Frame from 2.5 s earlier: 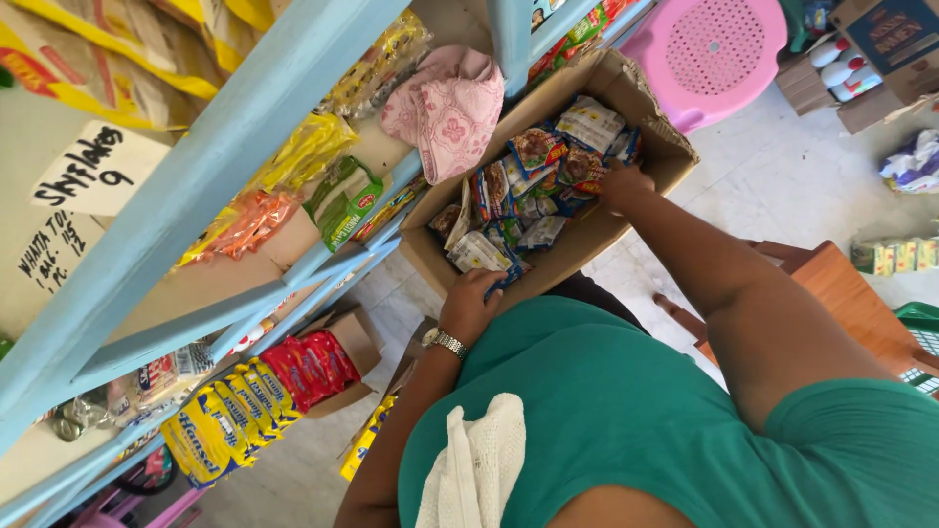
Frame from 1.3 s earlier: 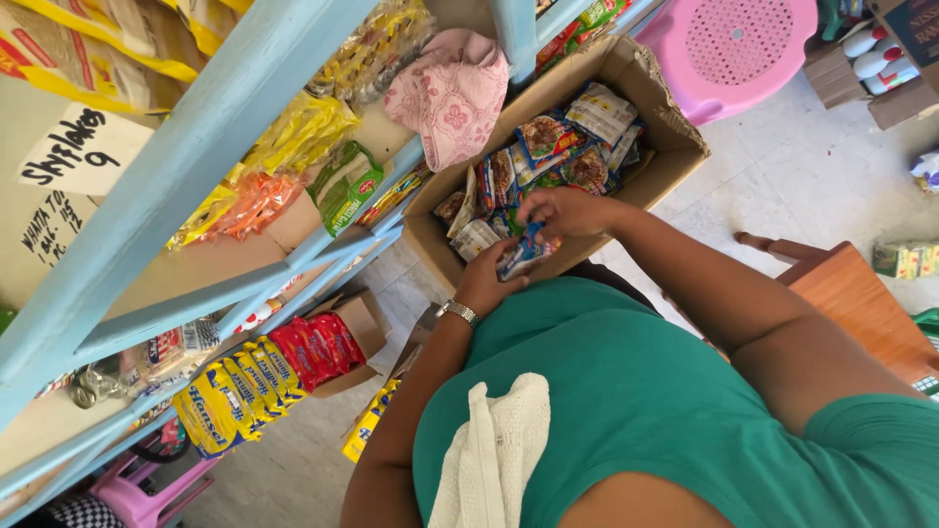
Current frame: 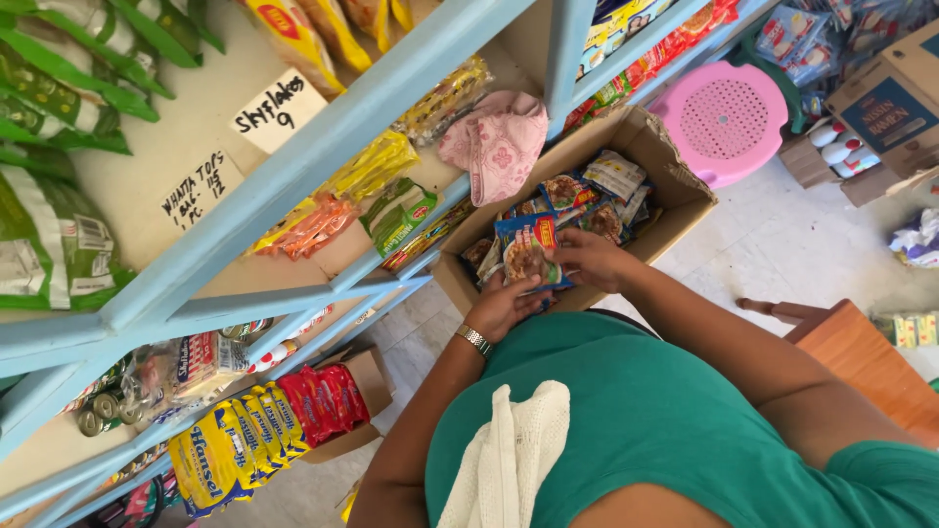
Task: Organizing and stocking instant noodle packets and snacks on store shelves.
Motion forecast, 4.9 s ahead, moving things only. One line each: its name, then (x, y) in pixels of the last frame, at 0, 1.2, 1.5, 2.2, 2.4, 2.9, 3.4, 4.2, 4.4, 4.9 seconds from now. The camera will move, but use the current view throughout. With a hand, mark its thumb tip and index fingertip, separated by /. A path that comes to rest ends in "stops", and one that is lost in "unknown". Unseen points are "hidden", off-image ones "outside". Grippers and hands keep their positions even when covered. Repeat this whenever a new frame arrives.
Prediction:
blue Payless instant noodle packet: (530, 251) (516, 248) (492, 235) (231, 72) outside outside outside outside outside outside
left hand: (533, 275)/(532, 262) (457, 252)/(464, 245) (422, 253)/(420, 236) (97, 53)/(101, 36) outside outside outside outside outside outside
right hand: (549, 249)/(542, 245) (570, 217)/(566, 218) (562, 200)/(561, 200) (349, 56)/outside outside outside outside outside outside outside

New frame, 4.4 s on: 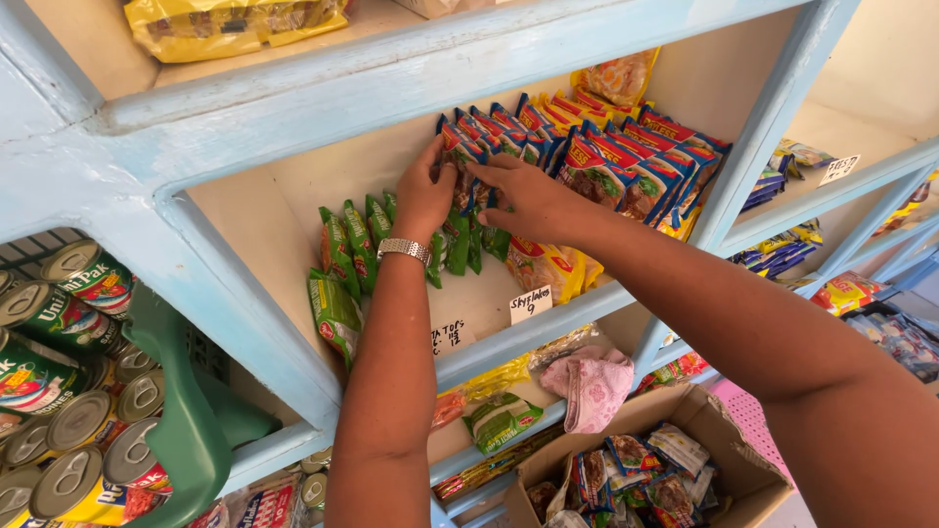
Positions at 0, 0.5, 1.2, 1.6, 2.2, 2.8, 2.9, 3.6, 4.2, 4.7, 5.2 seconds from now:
blue Payless instant noodle packet: (669, 499) (669, 499) (669, 499) (669, 499) (648, 501) (643, 516) (638, 518) (605, 510) (590, 510) (581, 519) (575, 486)
left hand: (449, 164)/(439, 136) (445, 157)/(433, 127) (692, 420)/(718, 406) (665, 490)/(672, 476) (656, 502)/(659, 486) (655, 507)/(653, 492) (654, 504)/(653, 489) (647, 506)/(619, 477) (601, 496)/(588, 481) (578, 502)/(573, 492) (543, 490)/(539, 479)
right hand: (484, 223)/(467, 164) (591, 274)/(570, 201) (744, 420)/(736, 391) (707, 484)/(699, 469) (678, 487)/(668, 475) (668, 498)/(667, 478) (671, 505)/(667, 486) (673, 463)/(646, 453) (656, 486)/(653, 487) (645, 495)/(638, 488) (632, 475)/(631, 475)

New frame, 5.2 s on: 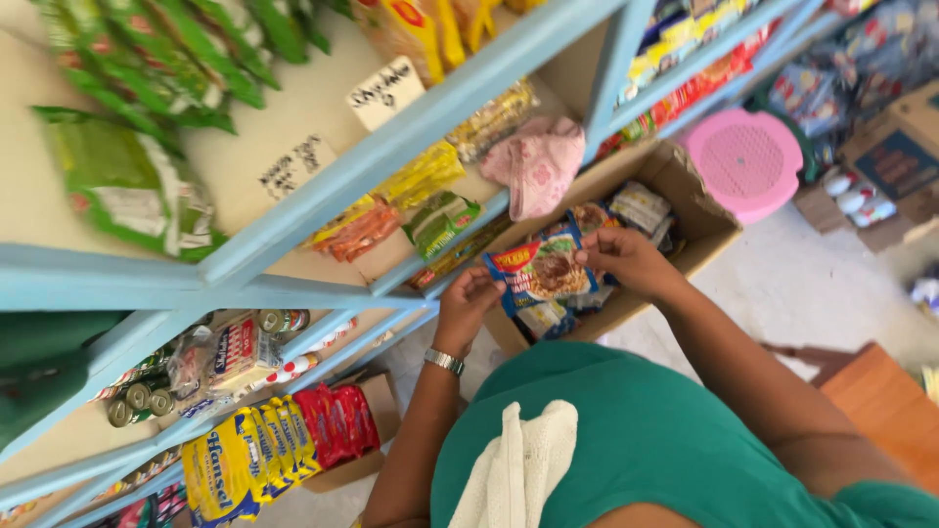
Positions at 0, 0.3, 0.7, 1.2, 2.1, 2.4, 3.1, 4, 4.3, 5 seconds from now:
blue Payless instant noodle packet: (541, 268) (523, 263) (474, 208) (379, 119) outside outside outside outside outside hidden
left hand: (496, 285)/(493, 275) (468, 268)/(464, 256) (380, 202)/(380, 188) (267, 73)/(273, 57) outside outside outside outside outside (489, 212)/(495, 181)
right hand: (581, 260)/(580, 260) (581, 258)/(579, 255) (555, 220)/(553, 210) (467, 167)/(483, 162) outside outside outside outside outside (552, 165)/(537, 155)

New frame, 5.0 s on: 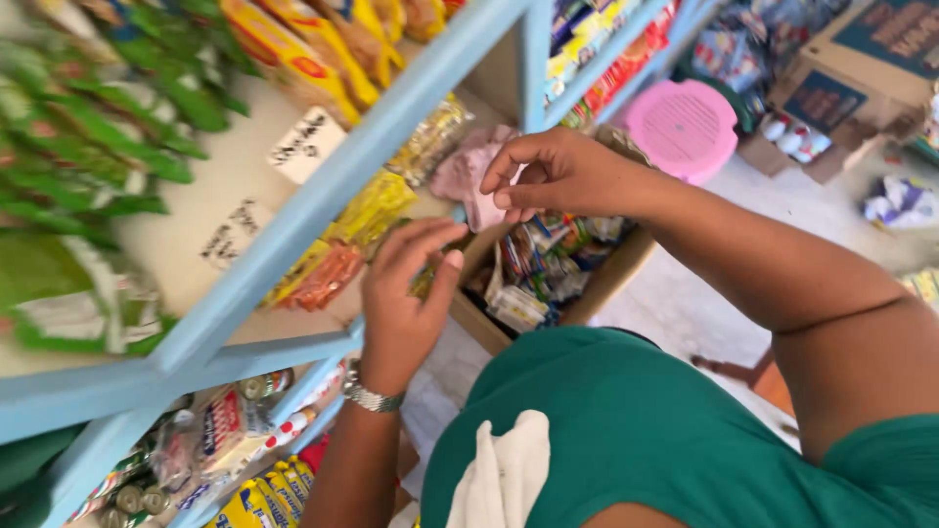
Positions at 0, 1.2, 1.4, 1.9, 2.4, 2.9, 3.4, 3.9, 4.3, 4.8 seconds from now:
blue Payless instant noodle packet: (605, 226) (605, 226) (600, 184) (588, 250) (552, 262) (536, 274) (523, 284) (512, 289) (502, 295) (453, 289)
left hand: (453, 252)/(454, 225) (549, 309)/(546, 293) (551, 304)/(546, 289) (553, 303)/(550, 287) (555, 293)/(535, 280) (518, 294)/(515, 289) (493, 303)/(487, 288) (475, 305)/(472, 298) (464, 310)/(461, 301) (393, 305)/(388, 292)
right hand: (504, 198)/(489, 190) (613, 230)/(607, 194) (608, 219)/(600, 174) (600, 262)/(598, 236) (561, 260)/(548, 245) (559, 259)/(553, 255) (556, 274)/(553, 272) (552, 282)/(551, 277) (542, 287)/(538, 281) (513, 281)/(514, 280)

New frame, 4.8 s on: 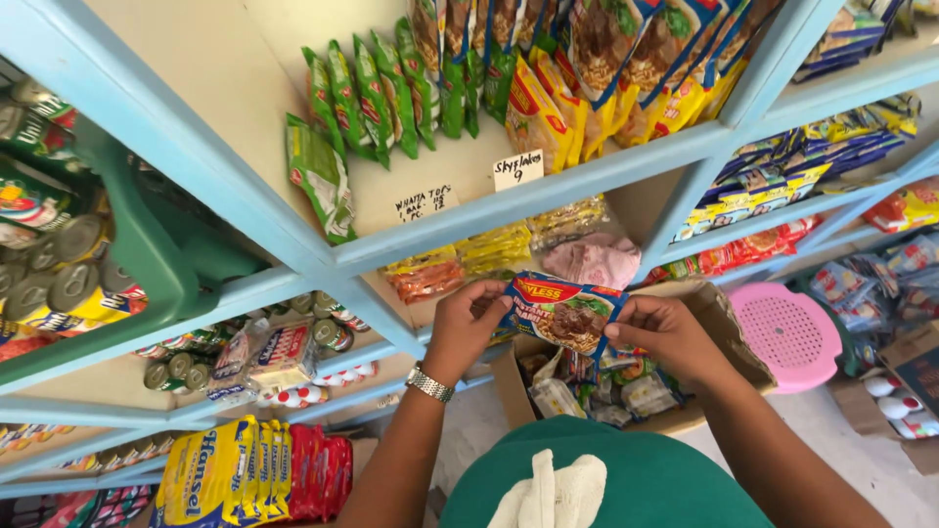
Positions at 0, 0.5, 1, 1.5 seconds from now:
blue Payless instant noodle packet: (563, 312) (539, 218) (476, 107) (423, 11)
left hand: (509, 302)/(508, 292) (463, 200)/(463, 186) (413, 77)/(415, 65) outside
right hand: (613, 331)/(613, 332) (598, 245)/(595, 242) (517, 141)/(522, 140) (446, 40)/(452, 44)

